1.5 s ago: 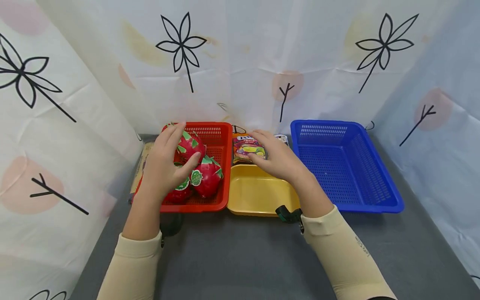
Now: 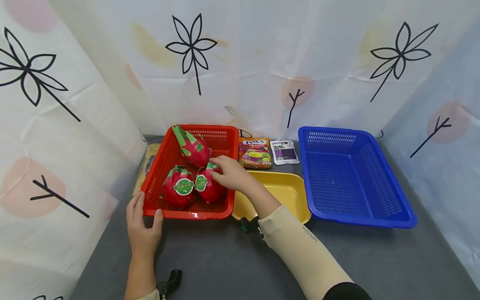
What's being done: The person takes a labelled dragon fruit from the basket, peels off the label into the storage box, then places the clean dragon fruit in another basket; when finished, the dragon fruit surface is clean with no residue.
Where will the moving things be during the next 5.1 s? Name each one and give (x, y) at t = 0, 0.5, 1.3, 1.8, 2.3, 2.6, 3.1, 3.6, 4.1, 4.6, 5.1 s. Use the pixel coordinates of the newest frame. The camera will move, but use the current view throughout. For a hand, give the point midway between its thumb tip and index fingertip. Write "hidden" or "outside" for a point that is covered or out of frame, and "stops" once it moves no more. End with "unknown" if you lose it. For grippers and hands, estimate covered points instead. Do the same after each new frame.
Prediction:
red dragon fruit with green tips: (211, 184) (210, 186) (208, 184) (211, 167) (240, 178) (258, 197) (280, 245) (297, 272) (292, 255) (268, 250) (268, 250)
round green and white sticker label: (200, 182) (200, 184) (200, 184) (207, 170) (239, 181) (260, 202) (284, 252) (300, 282) (291, 255) (264, 251) (262, 250)
right hand: (208, 168) (205, 169) (207, 165) (225, 155) (263, 168) (286, 191) (311, 244) (329, 279) (316, 267) (289, 270) (287, 269)

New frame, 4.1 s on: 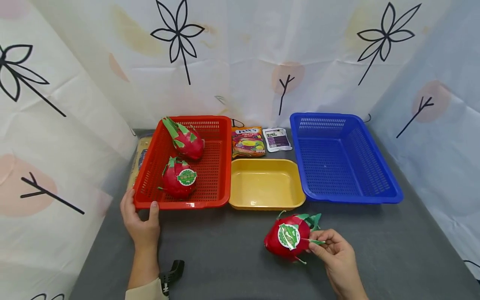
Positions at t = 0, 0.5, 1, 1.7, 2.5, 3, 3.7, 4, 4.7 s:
red dragon fruit with green tips: (289, 236) (267, 233) (266, 233) (265, 231) (265, 232) (263, 234) (261, 235) (260, 234) (264, 232)
round green and white sticker label: (289, 236) (262, 234) (261, 233) (260, 231) (261, 232) (261, 233) (260, 235) (260, 234) (260, 215)
left hand: (140, 196) (139, 196) (150, 195) (228, 218) (255, 235) stops
right hand: (313, 244) (287, 250) (285, 249) (281, 243) (279, 242) (272, 223) (256, 225) (257, 225) (266, 208)

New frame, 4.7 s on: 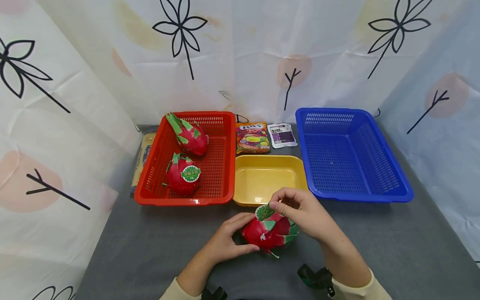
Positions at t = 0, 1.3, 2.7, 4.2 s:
round green and white sticker label: (264, 212) (244, 180) (249, 190) (252, 189)
right hand: (270, 206) (246, 177) (253, 181) (403, 173)

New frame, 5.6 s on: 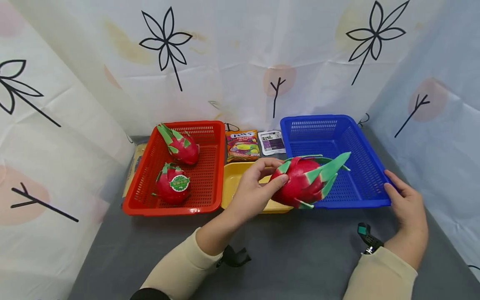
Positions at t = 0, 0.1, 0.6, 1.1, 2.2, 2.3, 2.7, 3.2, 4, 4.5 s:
red dragon fruit with green tips: (302, 181) (307, 173) (336, 167) (335, 183) (332, 182) (324, 183) stops
left hand: (285, 172) (291, 164) (326, 159) (332, 177) (336, 178) (333, 177) (303, 175) (244, 169) (150, 184) (120, 197)

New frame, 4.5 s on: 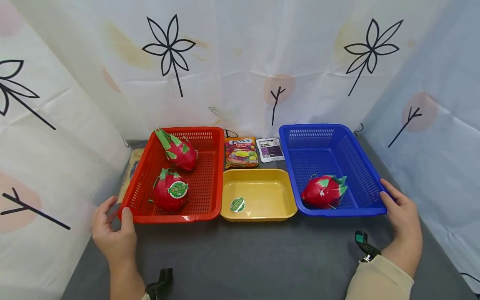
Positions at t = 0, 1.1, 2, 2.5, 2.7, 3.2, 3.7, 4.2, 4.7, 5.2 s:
red dragon fruit with green tips: (170, 191) (170, 191) (170, 191) (170, 191) (170, 191) (170, 191) (170, 195) (169, 197) (173, 192) (171, 179)
round green and white sticker label: (178, 189) (178, 189) (178, 189) (178, 189) (178, 189) (178, 189) (177, 195) (165, 201) (163, 191) (166, 179)
right hand: (383, 185) (388, 172) (261, 158) (203, 164) (190, 170) (177, 178) (177, 183) (174, 190) (178, 186) (186, 173)

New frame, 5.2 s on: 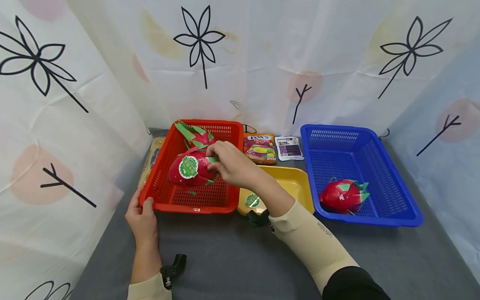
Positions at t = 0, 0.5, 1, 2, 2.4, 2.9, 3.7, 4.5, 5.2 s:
red dragon fruit with green tips: (193, 168) (224, 184) (259, 214) (271, 243) stops
round green and white sticker label: (188, 167) (225, 181) (263, 215) (267, 244) stops
left hand: (143, 190) (143, 191) (142, 190) (143, 190) (134, 190) (185, 193) (248, 228) (264, 240) (263, 243)
right hand: (207, 164) (244, 178) (282, 214) (286, 247) (284, 244) (283, 244) (284, 243) (281, 240) (269, 237)

